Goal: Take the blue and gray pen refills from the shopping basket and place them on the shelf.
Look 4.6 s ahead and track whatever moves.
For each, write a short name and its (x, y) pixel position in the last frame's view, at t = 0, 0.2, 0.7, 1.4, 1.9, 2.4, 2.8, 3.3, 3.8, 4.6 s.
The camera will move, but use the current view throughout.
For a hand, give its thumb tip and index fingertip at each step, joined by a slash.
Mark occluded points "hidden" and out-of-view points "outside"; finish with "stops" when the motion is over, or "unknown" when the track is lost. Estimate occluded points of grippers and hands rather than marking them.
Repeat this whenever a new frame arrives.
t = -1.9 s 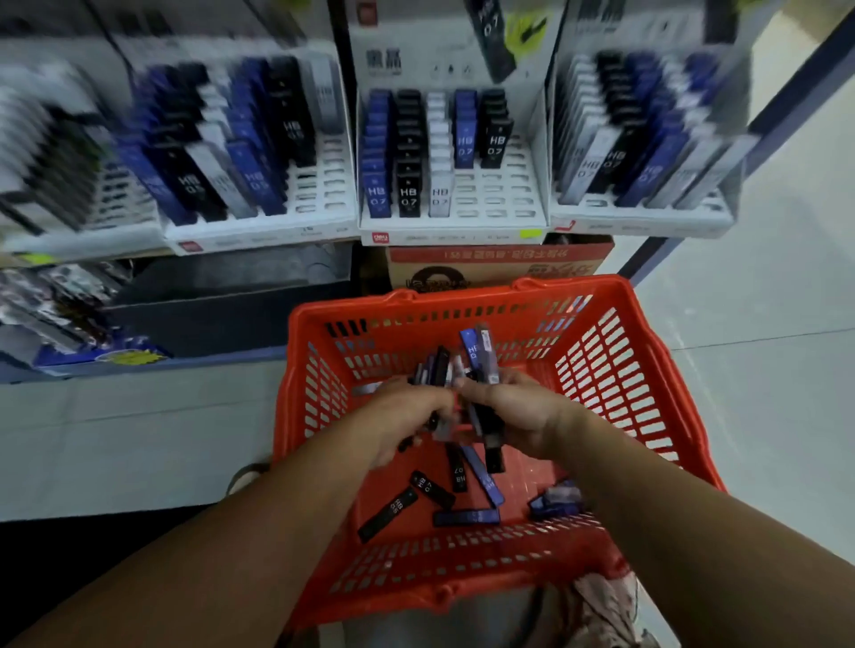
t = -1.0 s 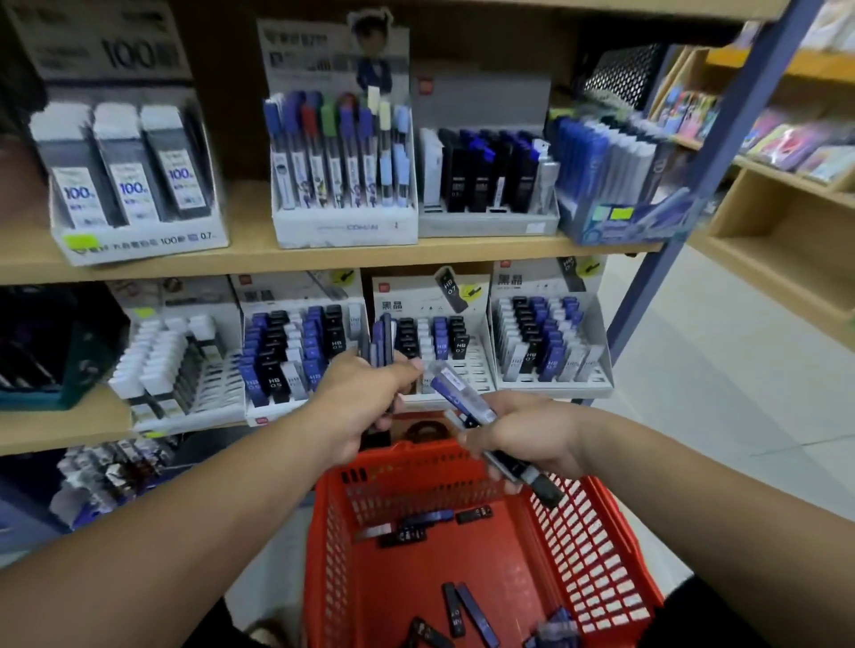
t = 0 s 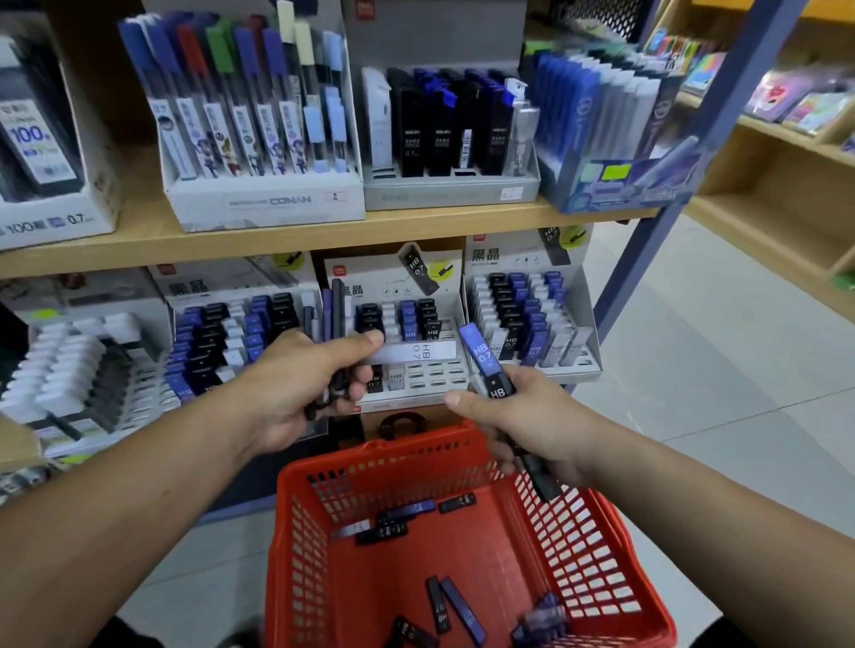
bunch of mixed refill cases: (330, 334) (345, 333) (441, 347) (535, 311) (529, 303) (529, 304) (527, 302) (526, 303) (524, 280) (532, 252)
gray refill case: (414, 351) (427, 354) (504, 359) (598, 320) (577, 325) (575, 327) (573, 330) (569, 335) (573, 344) (573, 344)
blue refill case: (480, 351) (490, 327) (576, 295) (629, 279) (587, 292) (580, 295) (582, 289) (571, 302) (584, 305) (587, 292)
black refill case: (538, 473) (524, 456) (613, 424) hidden hidden hidden hidden hidden hidden (719, 414)
black refill case: (500, 393) (505, 369) (588, 344) (651, 307) (616, 310) (610, 310) (612, 303) (605, 314) (614, 318) (652, 349)
left hand: (384, 339)/(378, 358) (397, 348)/(395, 363) (487, 356)/(480, 379) (562, 340)/(561, 342) (556, 333)/(552, 333) (555, 333)/(554, 333) (552, 331)/(551, 331) (551, 332)/(547, 328) (554, 296)/(547, 294) (573, 266)/(561, 264)
right hand: (445, 391)/(466, 406) (453, 364)/(482, 381) (544, 329)/(545, 340) (625, 302)/(632, 308) (596, 310)/(597, 308) (587, 311)/(585, 304) (588, 305)/(586, 298) (583, 319)/(575, 308) (587, 323)/(591, 325) (611, 364)/(616, 365)

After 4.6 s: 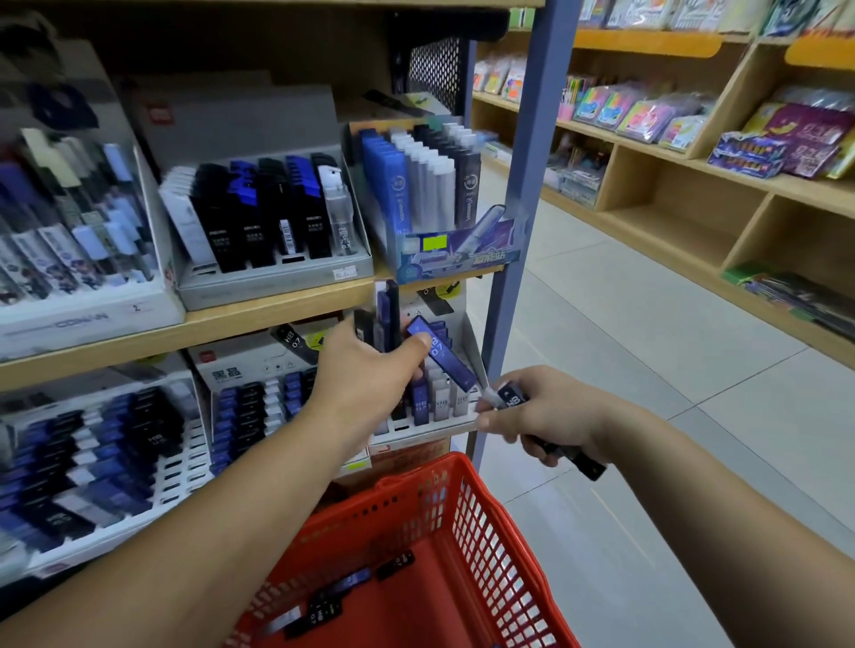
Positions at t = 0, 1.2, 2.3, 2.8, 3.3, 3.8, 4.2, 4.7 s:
bunch of mixed refill cases: (379, 323) (444, 334) (433, 351) (383, 389) (374, 353) (364, 358) (384, 375) (385, 377)
blue refill case: (442, 354) (416, 405) hidden hidden (422, 407) stops
black refill case: (577, 458) (532, 467) (496, 411) (447, 399) (435, 392) (394, 396) (399, 416) (399, 416)
gray refill case: hidden hidden (515, 389) (498, 372) (478, 386) (489, 387) (472, 423) (471, 389)
black refill case: (514, 399) (515, 389) (530, 363) (520, 368) (493, 388) (500, 388) (484, 414) (495, 408)
left hand: (421, 332)/(411, 331) (446, 350)/(450, 333) (463, 377)/(444, 381) (424, 418)/(416, 405) (412, 372)/(400, 363) (381, 371)/(377, 373) (389, 391)/(391, 377) (381, 393)/(383, 390)
right hand: (477, 421)/(487, 418) (486, 383)/(488, 391) (496, 329)/(497, 334) (498, 331)/(497, 332) (457, 390)/(454, 401) (463, 386)/(467, 405) (449, 379)/(441, 396) (468, 361)/(442, 381)

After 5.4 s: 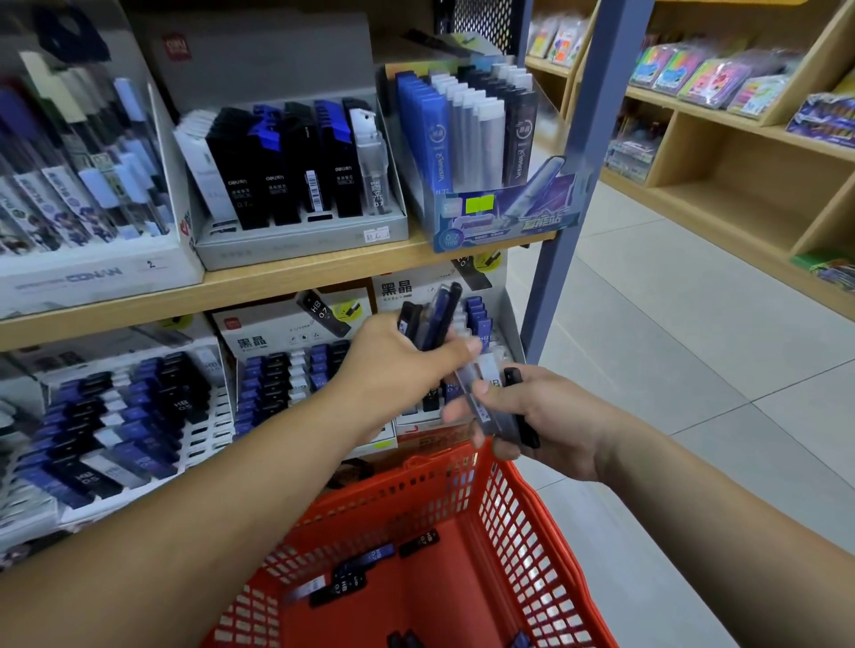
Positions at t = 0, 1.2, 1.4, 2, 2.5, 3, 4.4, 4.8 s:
bunch of mixed refill cases: (432, 321) (495, 296) (521, 282) (515, 306) (525, 330) (554, 339) (529, 314) (526, 306)
gray refill case: (474, 394) (523, 353) (541, 337) (524, 343) (517, 375) (519, 382) (498, 380) (498, 380)
gray refill case: (500, 397) (566, 355) (585, 353) (573, 361) (565, 377) (580, 378) (524, 372) (520, 373)
black refill case: (522, 408) (583, 387) (602, 364) (588, 371) (578, 441) (596, 395) (579, 378) (598, 371)
left hand: (470, 342)/(452, 346) (514, 326)/(505, 314) (526, 304)/(522, 299) (510, 324)/(516, 314) (503, 346)/(510, 335) (524, 359)/(523, 349) (515, 338)/(508, 327) (520, 333)/(509, 323)
right hand: (470, 385)/(456, 384) (550, 366)/(552, 381) (561, 358)/(561, 374) (559, 367)/(556, 380) (557, 372)/(542, 394) (578, 360)/(555, 361) (579, 347)/(558, 361) (575, 309)/(568, 333)

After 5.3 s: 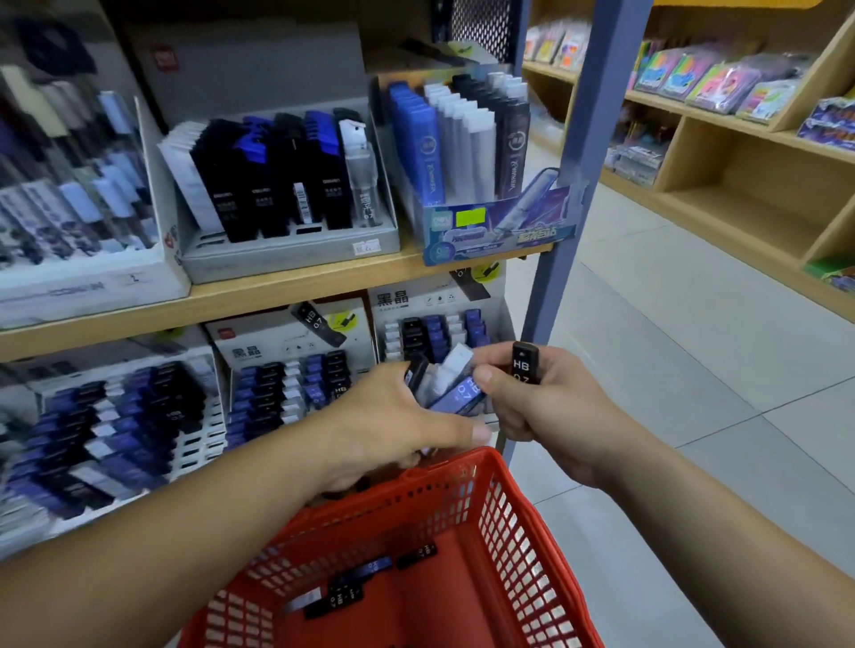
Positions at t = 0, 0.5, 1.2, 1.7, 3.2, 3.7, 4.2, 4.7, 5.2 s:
bunch of mixed refill cases: (438, 381) (405, 406) (361, 412) (202, 433) (474, 300) (469, 298) (493, 290) (502, 295) (480, 323)
black refill case: (524, 366) (526, 361) (515, 349) (326, 403) (579, 376) (586, 388) (568, 383) (575, 369) (582, 345)
blue refill case: (458, 397) (458, 393) (437, 383) hidden (565, 411) (571, 424) (564, 413) (557, 402) (562, 361)
black refill case: hidden (422, 419) (385, 420) (256, 426) (502, 331) (488, 323) stops
left hand: (494, 440)/(493, 407) (445, 407)/(443, 402) (399, 415)/(391, 418) (242, 423)/(260, 413) (472, 321)/(474, 311) (480, 306)/(478, 271) (506, 303)/(497, 272) (494, 309)/(485, 308) (511, 361)/(501, 341)
right hand: (480, 375)/(470, 370) (478, 365)/(462, 352) (462, 348)/(460, 358) (294, 418)/(277, 408) (553, 370)/(533, 362) (555, 390)/(545, 387) (530, 363)/(526, 367) (544, 378)/(531, 364) (542, 345)/(531, 329)

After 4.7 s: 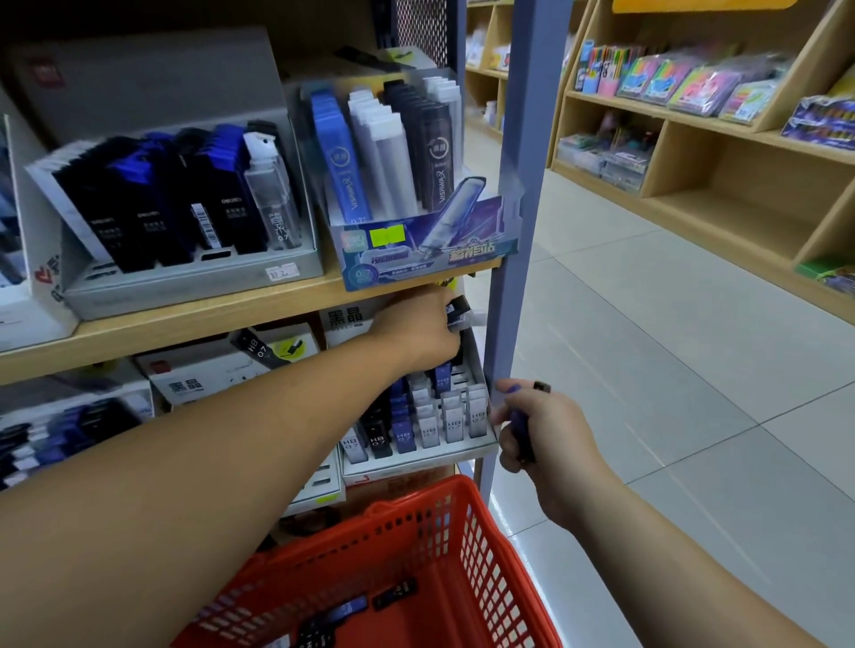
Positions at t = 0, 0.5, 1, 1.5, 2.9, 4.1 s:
bunch of mixed refill cases: (462, 314) (426, 349) (380, 332) (398, 346) (401, 346) (376, 349)
black refill case: (540, 393) (540, 369) (559, 349) (517, 361) (482, 368) (521, 338)
blue refill case: (521, 430) (519, 387) (538, 349) (506, 360) hidden (502, 340)
gray refill case: hidden (468, 355) (463, 350) (463, 374) (452, 383) (437, 363)
left hand: (454, 329)/(443, 328) (461, 390)/(450, 368) (414, 348)/(402, 343) (420, 369)/(415, 361) (422, 364)/(402, 365) (426, 378)/(420, 358)
right hand: (506, 404)/(493, 388) (497, 370)/(485, 352) (507, 339)/(504, 338) (484, 364)/(476, 352) (461, 370)/(450, 361) (472, 337)/(462, 338)

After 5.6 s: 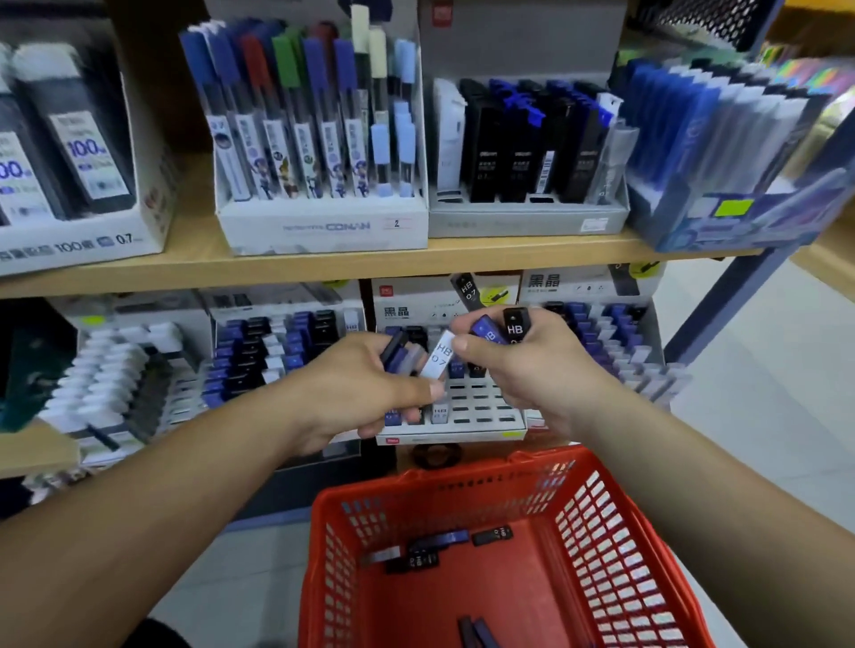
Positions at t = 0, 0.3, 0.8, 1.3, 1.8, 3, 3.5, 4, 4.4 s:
bunch of mixed refill cases: (402, 358) (400, 360) (403, 360) (404, 366) (421, 361) (397, 360) (397, 360) (405, 363) (423, 376)
black refill case: (516, 326) (524, 334) (532, 334) (506, 365) (519, 342) (490, 339) (491, 347) (503, 339) (485, 341)
blue refill case: (488, 333) (496, 342) (519, 343) (495, 374) (498, 344) (462, 356) (459, 367) stops
gray refill case: (438, 358) (450, 366) (483, 361) (468, 398) (469, 376) (439, 406) stops
left hand: (441, 390)/(433, 384) (441, 389)/(435, 379) (421, 371)/(424, 373) (433, 359)/(424, 373) (440, 379)/(436, 381) (418, 376)/(408, 380) (415, 378)/(408, 376) (421, 380)/(418, 375) (439, 388)/(430, 400)
right hand: (458, 340)/(459, 332) (469, 350)/(468, 345) (500, 347)/(496, 345) (475, 382)/(471, 377) (486, 349)/(474, 341) (463, 348)/(464, 341) (477, 358)/(473, 355) (488, 315)/(493, 317) (485, 346)/(486, 334)

